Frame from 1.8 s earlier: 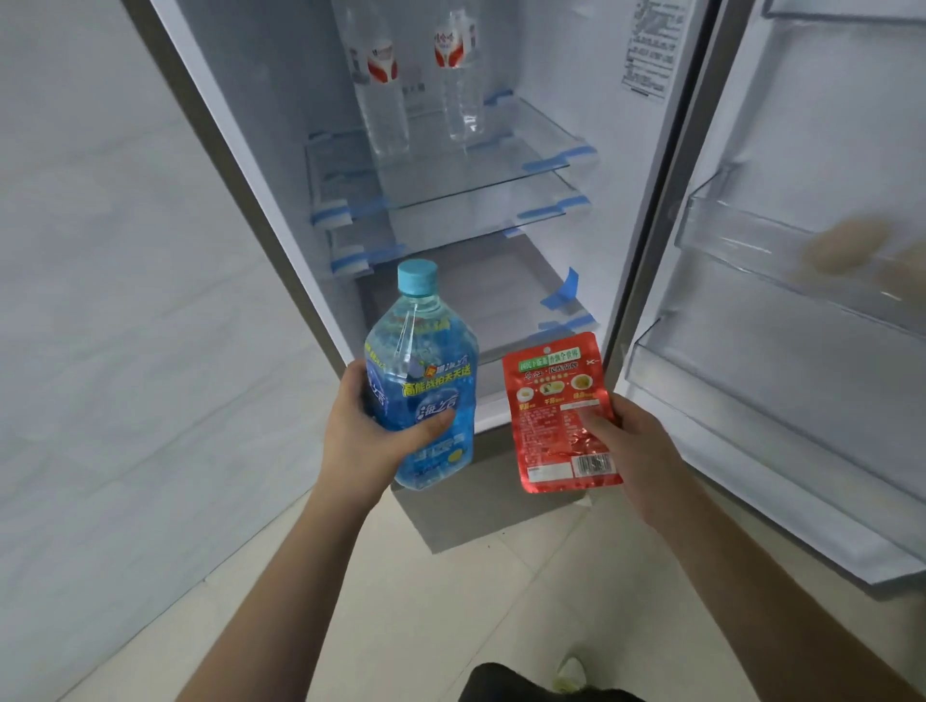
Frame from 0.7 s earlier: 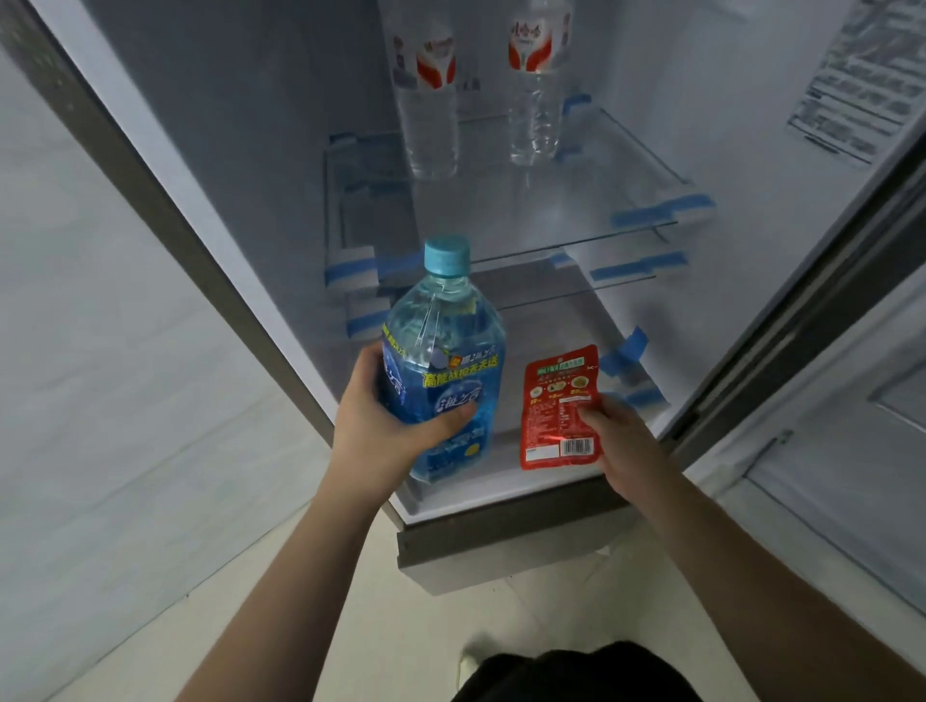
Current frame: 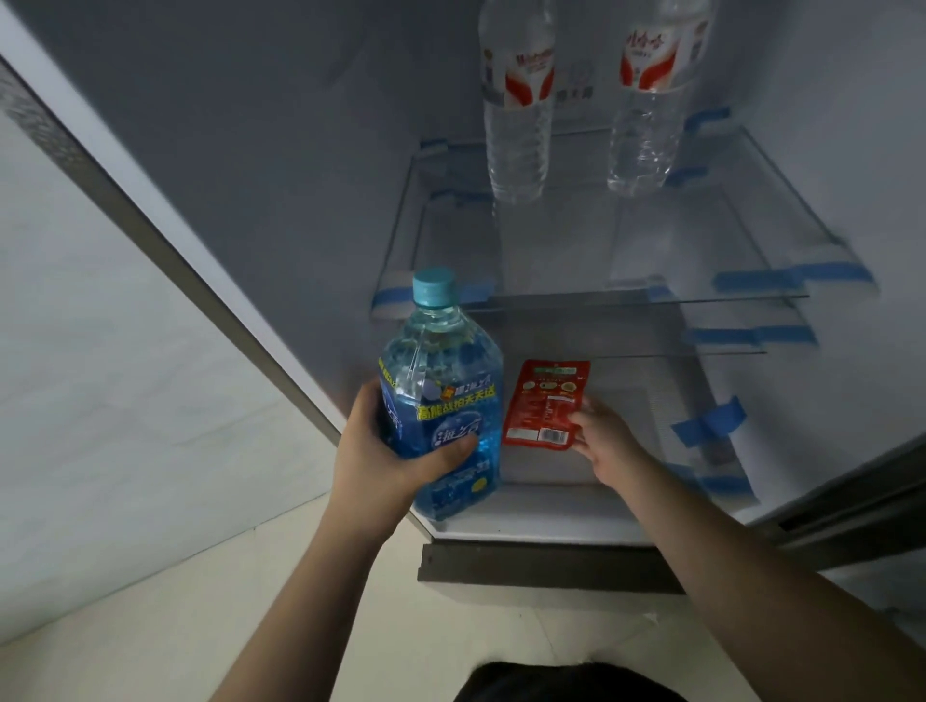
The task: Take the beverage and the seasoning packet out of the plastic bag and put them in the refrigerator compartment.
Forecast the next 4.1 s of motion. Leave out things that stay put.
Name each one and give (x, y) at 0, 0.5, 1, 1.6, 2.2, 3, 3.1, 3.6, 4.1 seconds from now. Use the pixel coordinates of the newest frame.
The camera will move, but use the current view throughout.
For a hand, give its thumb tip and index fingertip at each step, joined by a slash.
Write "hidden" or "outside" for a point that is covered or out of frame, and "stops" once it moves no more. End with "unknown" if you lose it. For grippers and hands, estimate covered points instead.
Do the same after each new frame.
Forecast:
blue beverage bottle: (444, 398) (426, 406) (428, 405) (471, 367) (542, 260) (611, 139) (614, 124) (600, 124) (583, 144)
red seasoning packet: (546, 404) (522, 399) (515, 395) stops
left hand: (470, 448)/(420, 391) (453, 452)/(402, 388) (454, 453)/(405, 389) (493, 421)/(448, 354) (543, 353)/(504, 249) (636, 219)/(543, 101) (646, 189)/(556, 89) (629, 160)/(570, 90) (597, 181)/(561, 127)
right hand: (564, 415)/(556, 404) (541, 396)/(532, 384) (530, 387)/(522, 377) (578, 390)/(558, 369) (564, 399)/(586, 307) (645, 283)/(669, 184) (651, 253)/(679, 158) (627, 212)/(646, 142) (611, 219)/(623, 156)

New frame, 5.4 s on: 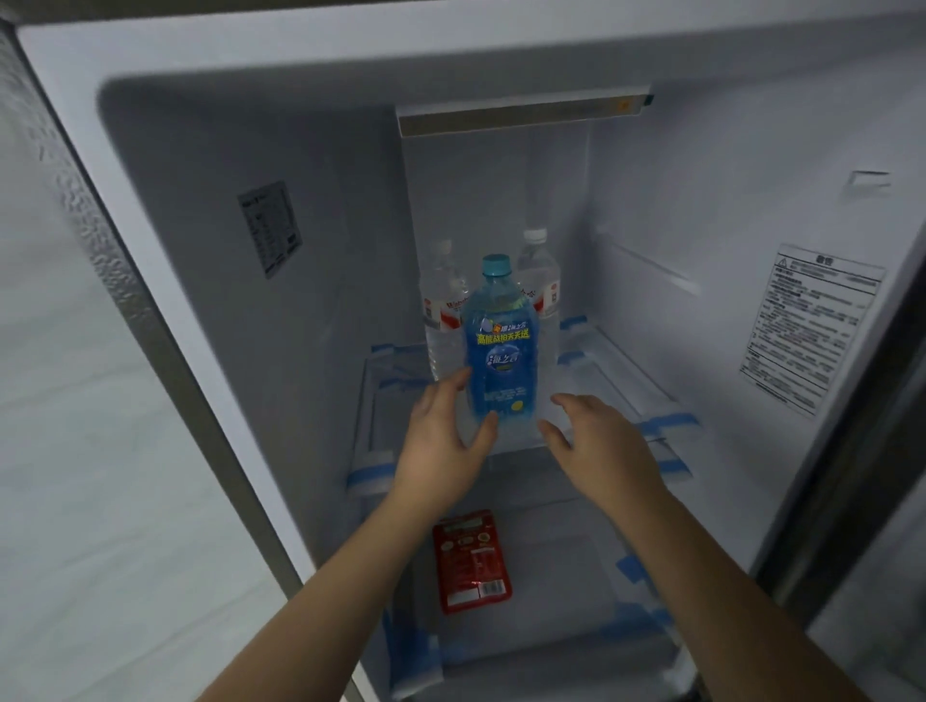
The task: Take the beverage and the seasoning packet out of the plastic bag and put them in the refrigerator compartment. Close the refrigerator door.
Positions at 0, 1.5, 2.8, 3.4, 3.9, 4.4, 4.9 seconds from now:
refrigerator door: (883, 564) (883, 564) (883, 564) (883, 564) (883, 564) outside outside
left hand: (491, 417)/(470, 368) outside outside outside unknown
right hand: (542, 424)/(555, 400) outside outside unknown

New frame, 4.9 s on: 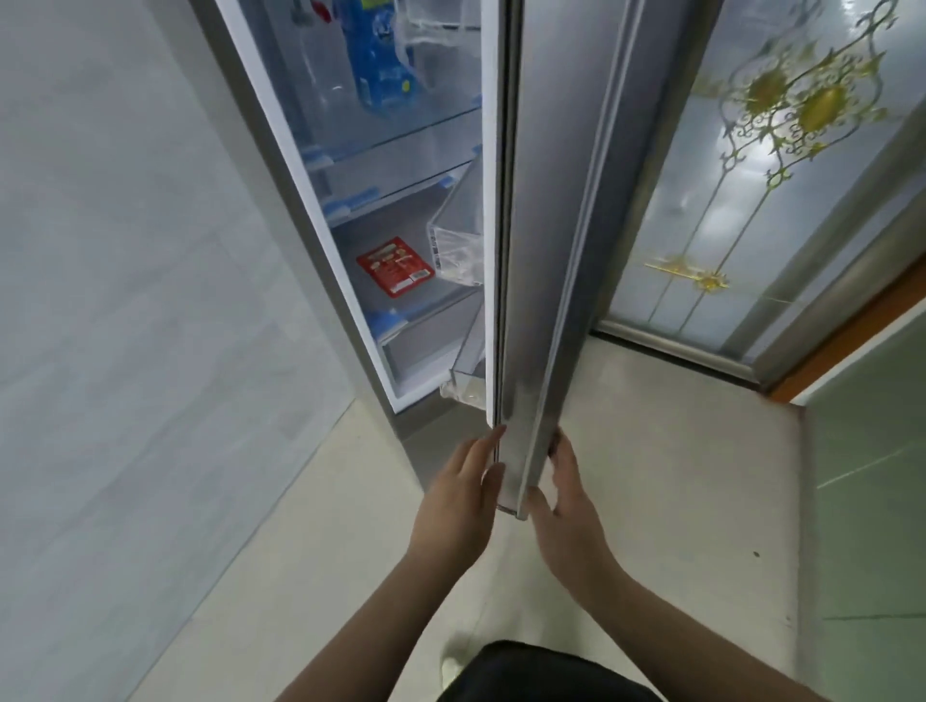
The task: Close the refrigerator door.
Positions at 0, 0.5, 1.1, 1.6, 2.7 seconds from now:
refrigerator door: (557, 232) (485, 186) (489, 139) (459, 127) (458, 119)
left hand: (499, 463)/(502, 424) (435, 369)/(403, 347) (437, 371)/(421, 355) (376, 321)/(357, 308) (335, 298)/(313, 296)
right hand: (524, 476)/(550, 423) (446, 345)/(462, 283) (460, 289)/(469, 214) (404, 275)/(392, 210) (382, 268)/(360, 205)

